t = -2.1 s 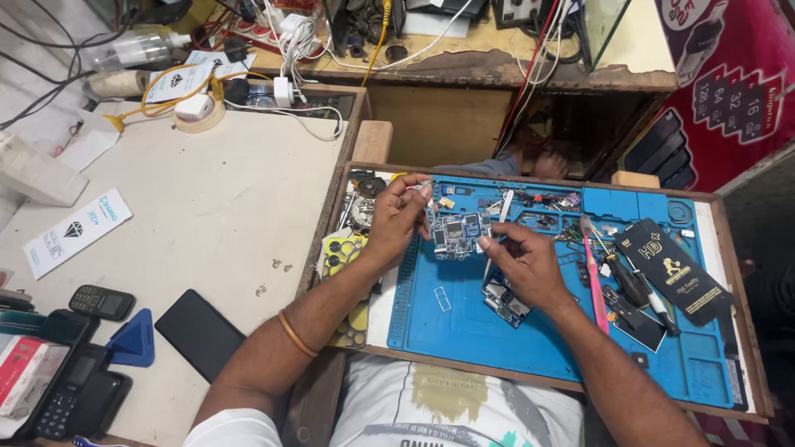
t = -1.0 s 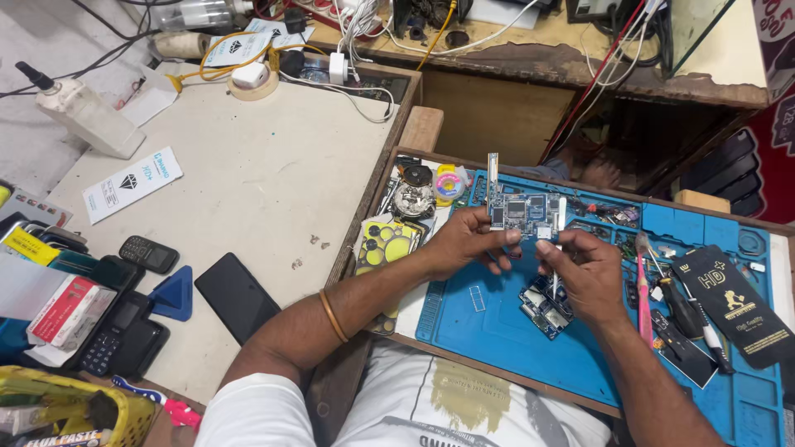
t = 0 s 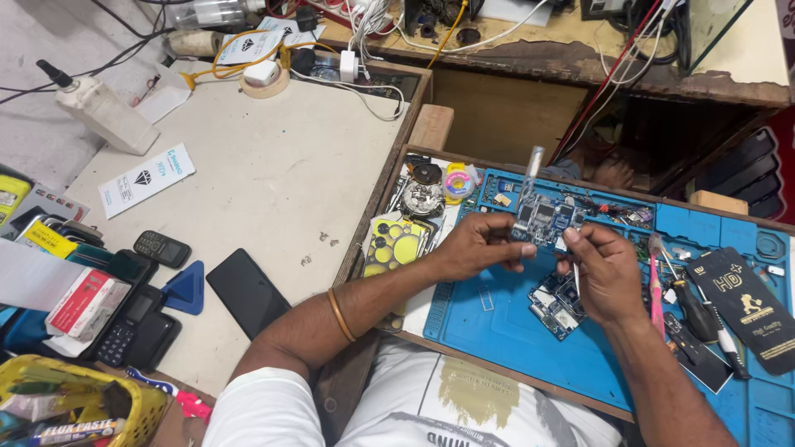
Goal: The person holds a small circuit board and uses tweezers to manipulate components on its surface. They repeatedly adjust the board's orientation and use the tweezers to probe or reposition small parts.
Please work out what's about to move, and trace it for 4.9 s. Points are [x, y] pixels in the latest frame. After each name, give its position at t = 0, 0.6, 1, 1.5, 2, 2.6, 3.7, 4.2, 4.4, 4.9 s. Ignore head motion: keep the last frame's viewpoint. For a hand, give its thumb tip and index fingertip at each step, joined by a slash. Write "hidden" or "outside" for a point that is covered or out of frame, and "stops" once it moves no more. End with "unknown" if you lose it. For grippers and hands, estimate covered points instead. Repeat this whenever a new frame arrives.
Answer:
blue circuit board with long narrow arm: [545, 221] [538, 234] [537, 231] [539, 226] [536, 228] [527, 211] [533, 238] [544, 238] stops
metal tweezers: [575, 263] [578, 263] [575, 260] [574, 257] [568, 261] [579, 221] [580, 220] [591, 221] stops
left hand: [527, 251]/[533, 242] [526, 268]/[540, 199] [522, 264]/[530, 205] [530, 267]/[528, 201] [527, 261]/[530, 205] [524, 246]/[513, 194] [521, 271]/[523, 223] [521, 272]/[531, 216] [520, 273]/[530, 225] [520, 276]/[528, 229]
right hand: [573, 234]/[566, 242] [566, 240]/[562, 253] [569, 237]/[562, 247] [566, 232]/[560, 250] [559, 234]/[555, 249] [558, 250]/[567, 207] [555, 266]/[565, 216] [560, 262]/[571, 217] [564, 260]/[576, 214] [549, 271]/[568, 218]

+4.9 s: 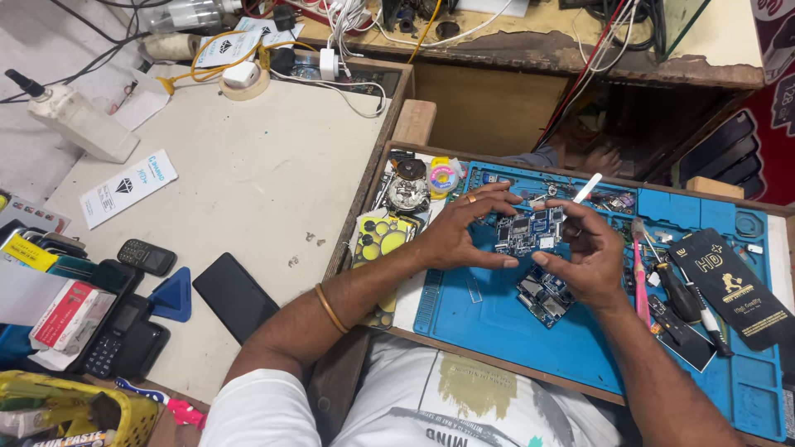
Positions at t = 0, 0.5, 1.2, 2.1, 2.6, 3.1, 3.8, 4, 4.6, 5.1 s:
blue circuit board with long narrow arm: [530, 232] [530, 230] [529, 231] [518, 229] [512, 234] [511, 236] [513, 240] [514, 240] [523, 211] [520, 207]
metal tweezers: [574, 205] [573, 205] [575, 205] [569, 208] [562, 210] [561, 212] [562, 213] [565, 214] [590, 208] [588, 207]
left hand: [508, 266]/[513, 219] [508, 265]/[513, 219] [508, 267]/[513, 223] [509, 266]/[518, 204] [507, 270]/[516, 214] [507, 270]/[516, 216] [507, 274]/[515, 220] [508, 273]/[517, 216] [512, 252]/[502, 171] [510, 249]/[501, 173]
right hand: [536, 260]/[552, 206] [540, 255]/[551, 202] [537, 260]/[555, 208] [530, 257]/[550, 208] [524, 262]/[540, 210] [520, 264]/[537, 214] [521, 267]/[537, 219] [520, 268]/[539, 219] [528, 251]/[560, 203] [527, 248]/[559, 197]

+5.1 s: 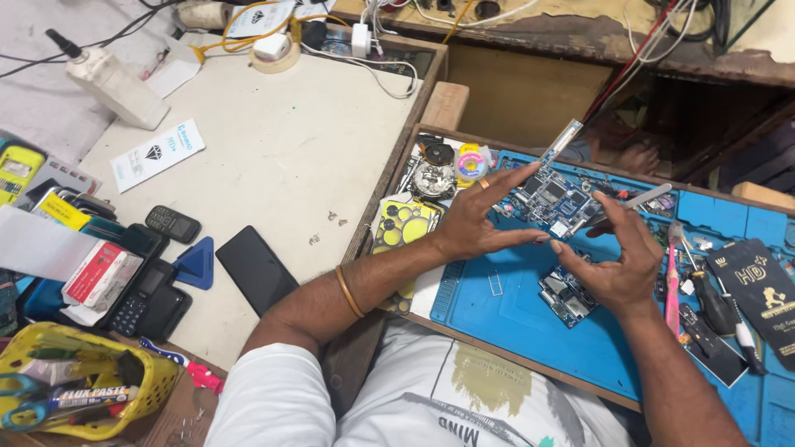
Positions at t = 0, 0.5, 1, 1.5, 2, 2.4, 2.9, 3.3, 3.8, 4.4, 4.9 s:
blue circuit board with long narrow arm: [554, 201] [557, 198] [559, 195] [560, 195] [561, 198] [556, 201] [553, 203] [553, 203] [552, 206] [547, 205] [533, 206]
metal tweezers: [627, 206] [628, 205] [627, 204] [628, 205] [627, 203] [619, 205] [615, 206] [614, 205] [612, 206] [601, 210] [574, 219]
left hand: [540, 243]/[538, 164] [538, 240]/[540, 170] [538, 225]/[536, 156] [532, 216]/[535, 157] [542, 242]/[537, 160] [543, 241]/[534, 165] [542, 244]/[533, 168] [542, 246]/[532, 169] [541, 248]/[530, 175] [544, 248]/[538, 171] [536, 229]/[533, 175]
right hand: [556, 244]/[597, 194] [556, 243]/[599, 192] [556, 239]/[598, 192] [555, 238]/[599, 191] [562, 238]/[597, 199] [558, 240]/[594, 201] [556, 241]/[589, 202] [554, 242]/[587, 202] [554, 244]/[587, 205] [544, 245]/[577, 208] [529, 262]/[556, 217]

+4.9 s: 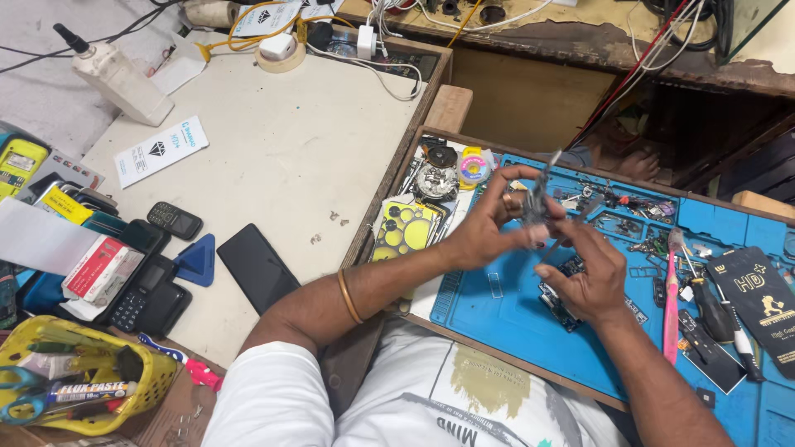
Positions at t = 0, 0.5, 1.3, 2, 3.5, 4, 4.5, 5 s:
blue circuit board with long narrow arm: [537, 209] [512, 192] [518, 202] [518, 202] [524, 209] [525, 213] [527, 220] [529, 260]
metal tweezers: [576, 222] [643, 209] [657, 217] [652, 220] [633, 231] [639, 216] [640, 213] hidden
left hand: [539, 232]/[537, 178] [508, 177]/[528, 175] [503, 173]/[542, 195] [503, 175]/[540, 201] [513, 190]/[544, 187] [515, 190]/[547, 201] [525, 184]/[549, 218] [543, 245]/[536, 225]
right hand: [531, 264]/[559, 221] [623, 219]/[684, 190] [667, 212]/[641, 208] [647, 209]/[628, 205] [619, 219]/[610, 210] [645, 208]/[622, 204] [627, 204]/[609, 220] [574, 234]/[594, 231]

